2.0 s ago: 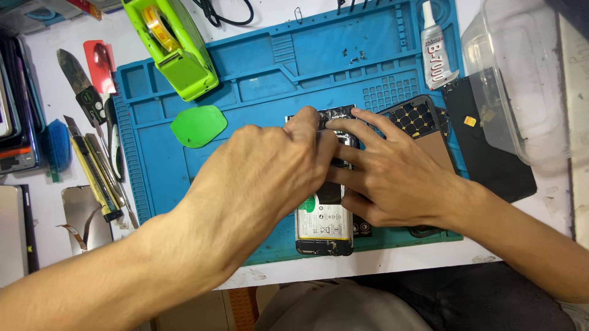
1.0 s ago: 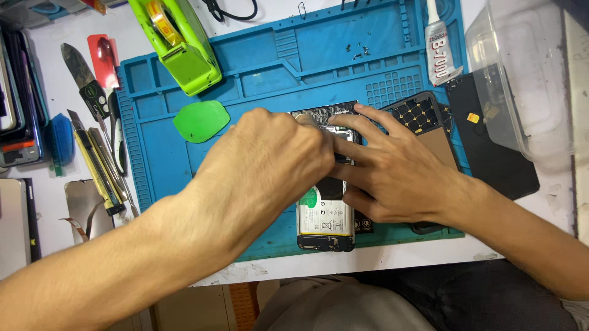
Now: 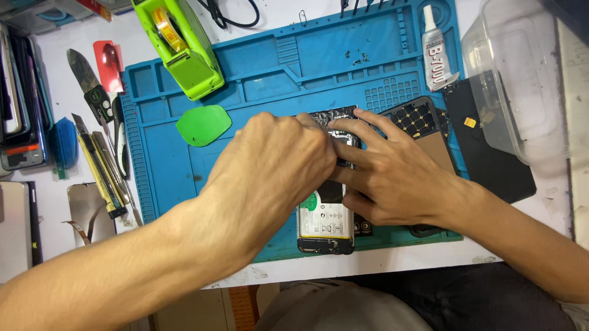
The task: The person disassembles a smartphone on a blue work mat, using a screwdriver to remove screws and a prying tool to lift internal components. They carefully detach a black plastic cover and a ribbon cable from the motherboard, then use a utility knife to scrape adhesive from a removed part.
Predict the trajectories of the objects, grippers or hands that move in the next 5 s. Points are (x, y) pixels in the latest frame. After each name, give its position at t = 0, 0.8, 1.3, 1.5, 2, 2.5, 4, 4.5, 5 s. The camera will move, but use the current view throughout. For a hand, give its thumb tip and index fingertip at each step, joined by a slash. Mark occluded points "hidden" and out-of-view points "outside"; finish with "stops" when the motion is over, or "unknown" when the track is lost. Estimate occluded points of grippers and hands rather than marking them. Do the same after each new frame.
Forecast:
silver precision screwdriver: hidden hidden (258, 151) (266, 151) (277, 165) (287, 179) stops
black plastic motherboard cover with film flap: (339, 162) (339, 162) (323, 155) (327, 147) (332, 149) (338, 170) hidden hidden (343, 222)
left hand: (274, 145)/(290, 179) (278, 147)/(280, 182) (254, 164)/(233, 165) (270, 165)/(244, 163) (302, 157)/(305, 137) (305, 185)/(303, 167) unknown
right hand: (343, 192)/(332, 176) (346, 192)/(322, 168) (342, 167)/(320, 130) (328, 155)/(323, 143) (351, 125)/(353, 123) (335, 170)/(333, 162) unknown

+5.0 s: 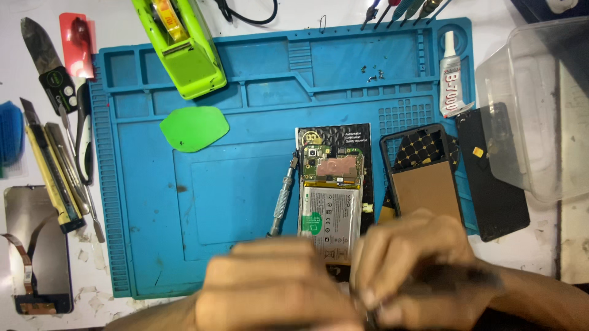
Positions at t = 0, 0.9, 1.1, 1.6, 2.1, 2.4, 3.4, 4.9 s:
black plastic motherboard cover with film flap: (419, 290) (403, 231) (402, 232) (401, 226) (355, 195) (356, 201) (361, 203) (381, 213)
yellow utility knife: (52, 169) (52, 169) (52, 169) (52, 169) (52, 169) (52, 169) (3, 154) (283, 228)
left hand: (345, 277)/(347, 268) (345, 254)/(352, 234) (348, 260)/(353, 238) (349, 258)/(350, 237) (335, 225)/(325, 205) (320, 217)/(312, 210) outside (313, 249)/(251, 274)
right hand: (376, 284)/(379, 280) (366, 237)/(370, 228) (367, 242)/(371, 229) (365, 237)/(371, 224) (350, 201)/(355, 183) (345, 204)/(348, 186) (350, 217)/(361, 202) (349, 225)/(359, 242)

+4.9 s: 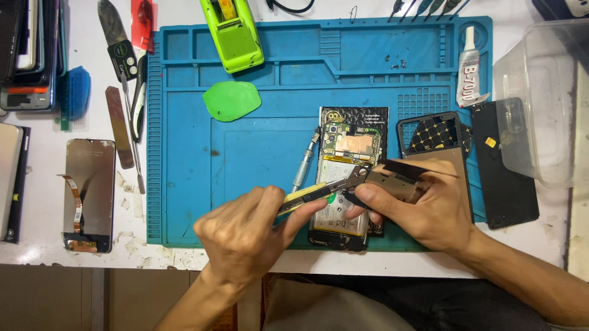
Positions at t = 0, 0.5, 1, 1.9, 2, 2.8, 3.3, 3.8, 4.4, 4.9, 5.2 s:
black plastic motherboard cover with film flap: (390, 178) (404, 180) (410, 190) (419, 182) (422, 183) (412, 179) (440, 205) (439, 200) (411, 160) (412, 161) (414, 156)
yellow utility knife: (299, 198) (304, 195) (297, 206) (301, 198) (301, 198) (277, 198) (261, 190) (321, 219) (331, 160) (331, 168) (330, 171)
left hand: (326, 205)/(271, 220) (324, 201)/(281, 215) (319, 208)/(290, 222) (335, 201)/(296, 204) (336, 202)/(295, 206) (311, 206)/(262, 208) (282, 212)/(261, 217) (322, 223)/(318, 218) (325, 160)/(315, 159) (323, 169)/(326, 166) (321, 166)/(312, 182)
right hand: (360, 187)/(368, 205) (369, 189)/(374, 189) (368, 197)/(361, 198) (379, 182)/(377, 200) (380, 184)/(380, 203) (375, 187)/(377, 200) (389, 212)/(382, 197) (386, 210)/(377, 194) (377, 151)/(376, 141) (374, 158)/(372, 143) (375, 154)/(372, 145)

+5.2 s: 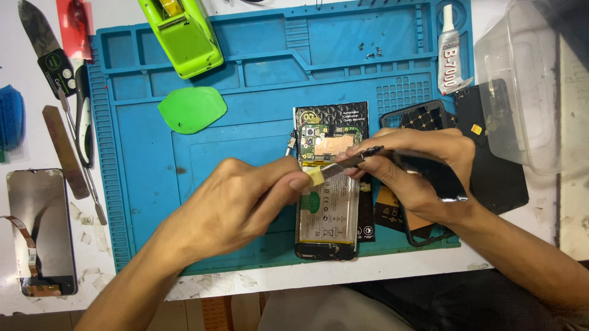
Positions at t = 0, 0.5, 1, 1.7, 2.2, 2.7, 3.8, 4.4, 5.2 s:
black plastic motherboard cover with film flap: (403, 160) (423, 183) (431, 187) (434, 183) (436, 185) (437, 194) (419, 162) (424, 169) (415, 159)
yellow utility knife: (313, 176) (312, 196) (318, 203) (313, 199) (313, 194) (313, 197) (317, 205) (317, 213) (317, 210)
left hand: (300, 180)/(292, 196) (304, 194)/(303, 195) (327, 219)/(300, 189) (323, 207)/(296, 185) (321, 202)/(296, 181) (319, 206)/(295, 182) (324, 216)/(298, 188) (332, 224)/(300, 194) (329, 216)/(300, 192)
right hand: (360, 161)/(356, 150) (375, 193)/(369, 185) (371, 202)/(371, 188) (373, 204)/(371, 184) (378, 200)/(372, 178) (375, 198)/(376, 181) (386, 204)/(378, 190) (392, 199)/(381, 204) (386, 205)/(377, 196)

